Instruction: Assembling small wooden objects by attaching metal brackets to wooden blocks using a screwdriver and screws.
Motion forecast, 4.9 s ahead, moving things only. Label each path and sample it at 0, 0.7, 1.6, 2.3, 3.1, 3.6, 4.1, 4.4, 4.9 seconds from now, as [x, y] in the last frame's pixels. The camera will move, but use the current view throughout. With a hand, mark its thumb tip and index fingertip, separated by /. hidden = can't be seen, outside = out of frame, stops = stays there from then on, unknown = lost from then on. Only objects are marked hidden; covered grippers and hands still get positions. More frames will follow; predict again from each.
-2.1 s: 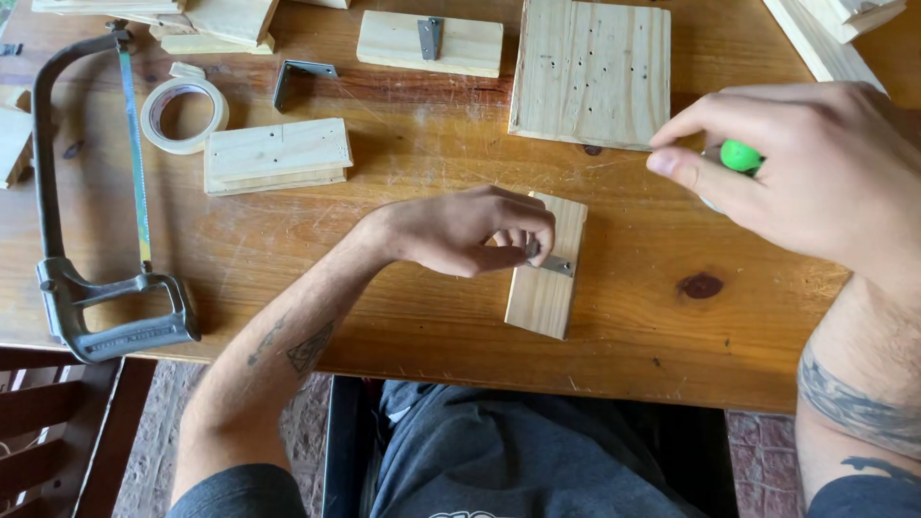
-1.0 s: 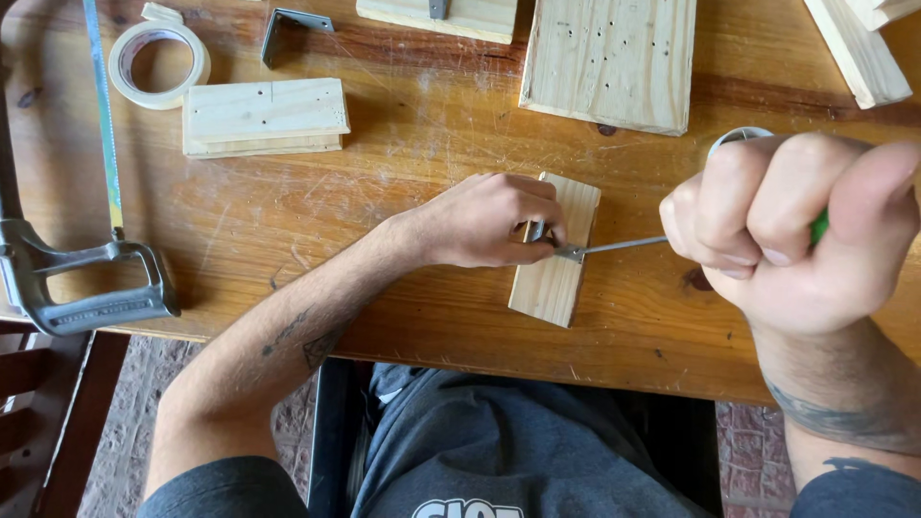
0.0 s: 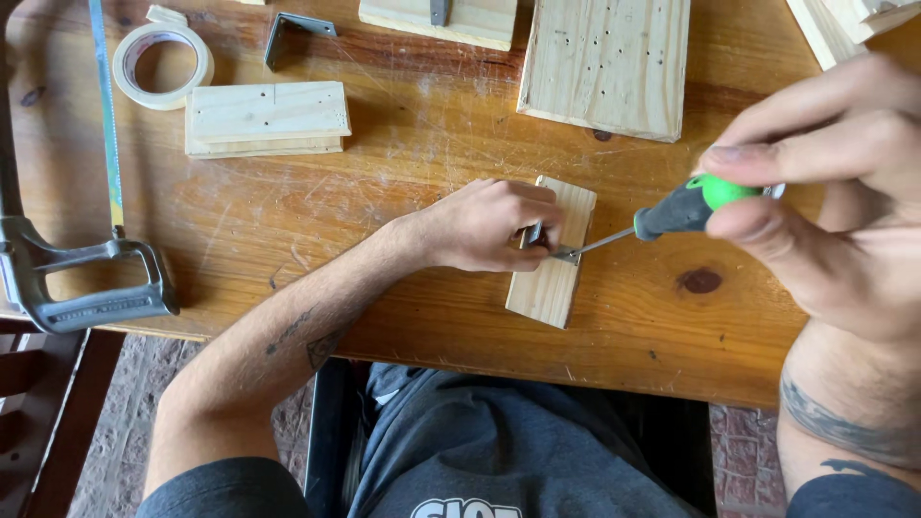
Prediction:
green and black screwdriver: [673, 214] [681, 222] [678, 220] [665, 221] [657, 233] [647, 238] [649, 234] [665, 209] [672, 176]
left hand: [538, 253]/[543, 248] [536, 253]/[541, 250] [539, 251]/[539, 246] [538, 249]/[539, 246] [541, 256]/[546, 247] [545, 257]/[557, 250] [545, 256]/[558, 250] [548, 255]/[562, 252] [549, 253]/[566, 252]
right hand: [731, 208]/[739, 163] [768, 227]/[727, 174] [748, 220]/[737, 174] [725, 221]/[695, 191] [731, 236]/[674, 217] [700, 247]/[676, 218] [719, 240]/[682, 213] [730, 203]/[685, 176] [725, 166]/[708, 117]

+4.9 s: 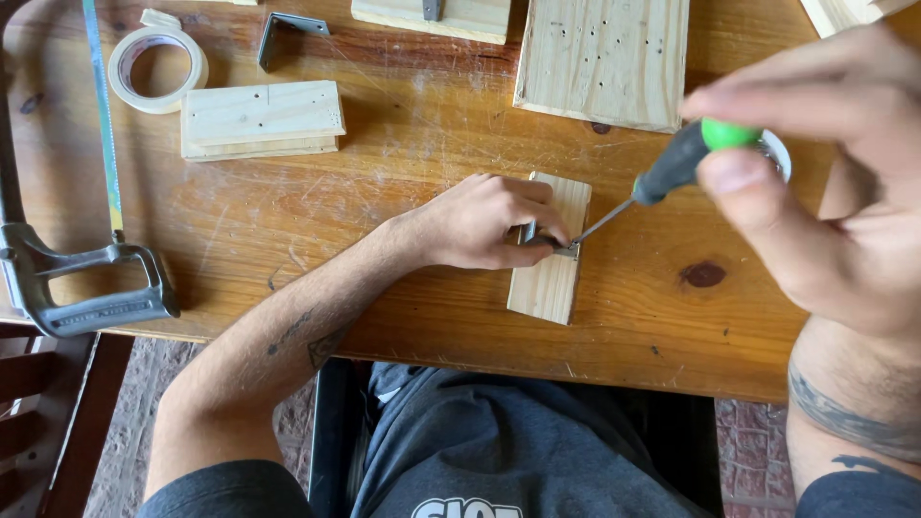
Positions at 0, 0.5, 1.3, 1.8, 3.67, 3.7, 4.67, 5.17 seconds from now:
green and black screwdriver: [668, 168] [692, 142] [660, 157] [676, 209] [820, 165] [801, 183] [650, 191] [643, 211]
left hand: [548, 249]/[566, 247] [547, 249]/[565, 248] [547, 253]/[565, 247] [541, 255]/[550, 243] [538, 251]/[551, 241] stops
right hand: [722, 157]/[703, 106] [750, 114]/[710, 59] [669, 165]/[682, 73] [582, 237]/[617, 233] [847, 75]/[791, 84] [841, 89]/[783, 89] [679, 174]/[681, 151] [658, 171]/[673, 149]

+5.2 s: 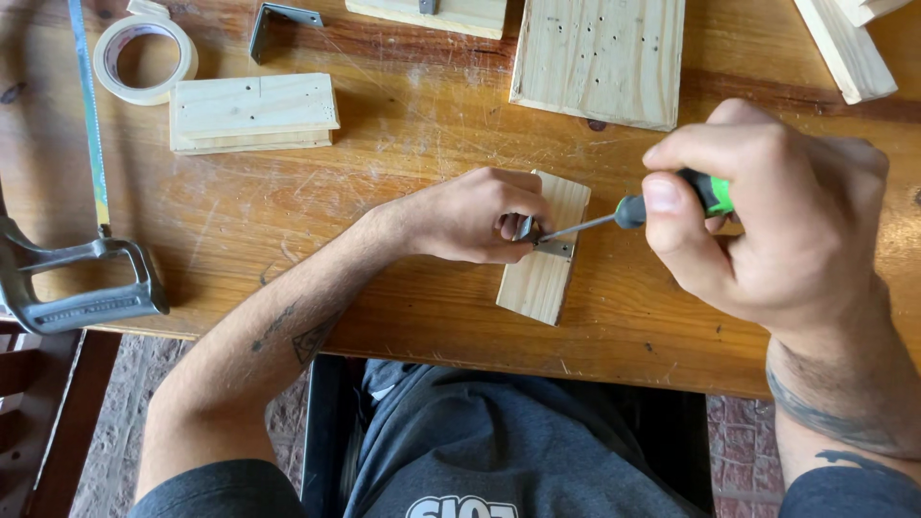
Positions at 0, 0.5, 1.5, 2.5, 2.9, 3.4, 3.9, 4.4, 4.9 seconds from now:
green and black screwdriver: [640, 209] [653, 202] [624, 233] [632, 202] [633, 196] [628, 203] [632, 186] [642, 202] [644, 203]
right hand: [655, 169]/[670, 147] [619, 181]/[667, 156] [691, 253]/[627, 200] [666, 207]/[663, 137] [690, 192]/[640, 148] [691, 195]/[666, 117] [666, 177]/[675, 92] [641, 210]/[641, 149] [653, 227]/[617, 147]

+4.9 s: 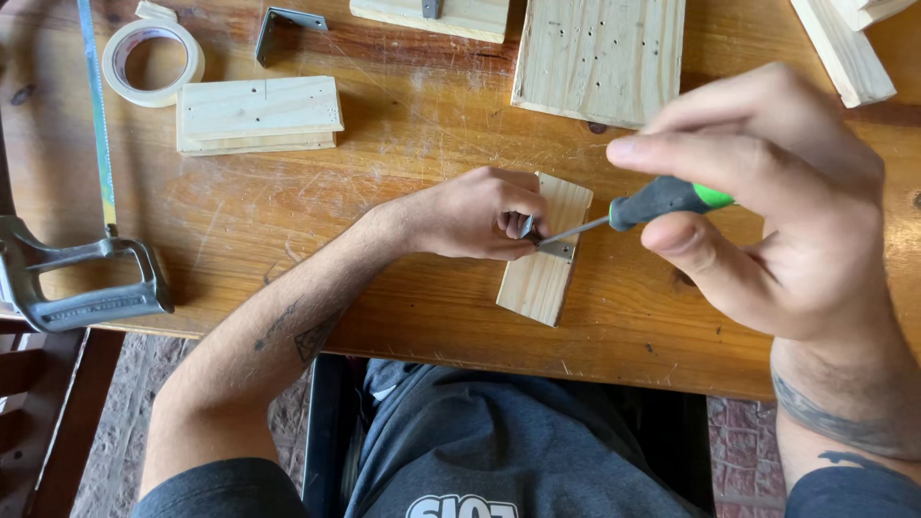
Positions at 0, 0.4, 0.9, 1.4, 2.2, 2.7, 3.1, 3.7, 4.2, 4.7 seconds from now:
green and black screwdriver: [648, 203] [651, 233] [641, 202] [628, 208] [637, 206] [634, 199] [658, 182] [752, 214] [619, 232] [607, 235]
metal L-bracket: [540, 242] [539, 242] [538, 242] [539, 242] [540, 242] [540, 242] [541, 241] [540, 242] [527, 229] [525, 228]
left hand: [531, 249]/[539, 242] [532, 250]/[541, 242] [530, 250]/[541, 242] [531, 251]/[538, 241] [531, 251]/[538, 241] [530, 251]/[537, 241] [531, 250]/[534, 242] [530, 248]/[540, 242] [527, 263]/[534, 237] [527, 256]/[536, 223]
right hand: [657, 226]/[622, 148] [668, 203]/[635, 168] [703, 190]/[666, 136] [676, 206]/[657, 158] [708, 202]/[664, 172] [668, 189]/[660, 152] [701, 175]/[664, 120] [666, 206]/[666, 193] [542, 253]/[576, 234] [550, 244]/[569, 247]

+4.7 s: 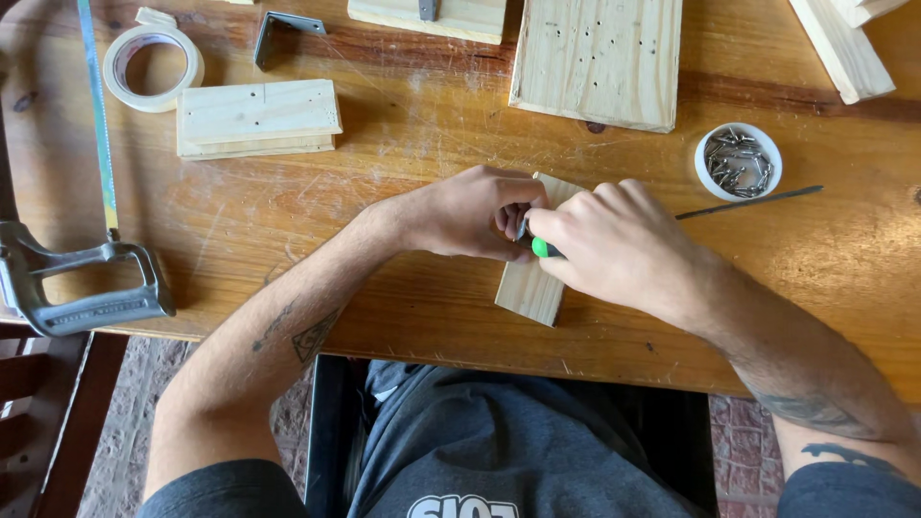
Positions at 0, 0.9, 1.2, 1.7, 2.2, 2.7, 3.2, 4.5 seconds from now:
green and black screwdriver: [604, 233] [604, 230] [597, 228] [743, 98] [752, 106] [744, 103] [720, 120] [692, 136]
metal L-bracket: [522, 227] [523, 227] [523, 228] [537, 240] [536, 241] [469, 140] [295, 20] [297, 24]
left hand: [525, 255]/[533, 222] [526, 257]/[534, 226] [525, 257]/[533, 226] [524, 263]/[526, 237] [519, 255]/[519, 225] [475, 97]/[471, 95] [262, 16]/[284, 5] [267, 30]/[282, 11]
right hand: [548, 243]/[567, 246] [545, 244]/[572, 251] [543, 243]/[566, 247] [718, 133]/[723, 136] [729, 144]/[734, 142] [693, 138]/[712, 132] [670, 150]/[690, 139] [646, 164]/[663, 152]

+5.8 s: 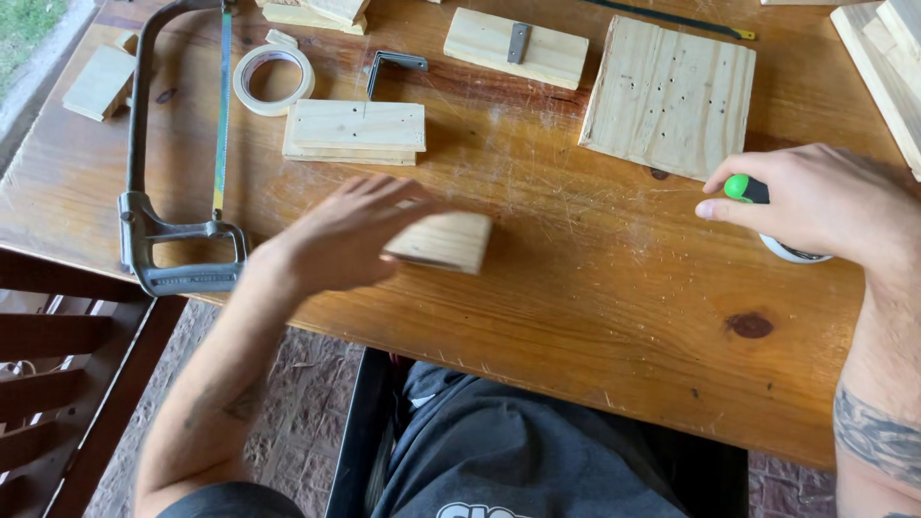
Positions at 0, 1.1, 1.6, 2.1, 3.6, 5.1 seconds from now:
green and black screwdriver: [750, 189] [744, 190] [742, 190] [747, 188] [778, 181] [752, 250]
small wooden block with two holes: [432, 239] [377, 216] [355, 130] [354, 122] stops
small wooden block with attached bracket: [515, 48] [515, 48] [515, 48] [515, 48] [596, 283] [588, 270]
left hand: [388, 261]/[456, 204] [348, 245]/[384, 180] [335, 172]/[354, 105] [419, 84]/[411, 39] [578, 266]/[586, 275] [597, 275]/[597, 259]
right hand: [697, 208]/[713, 199] [694, 208]/[708, 200] [693, 208]/[706, 199] [697, 205]/[708, 194] [719, 196]/[722, 182] [822, 228]/[775, 253]

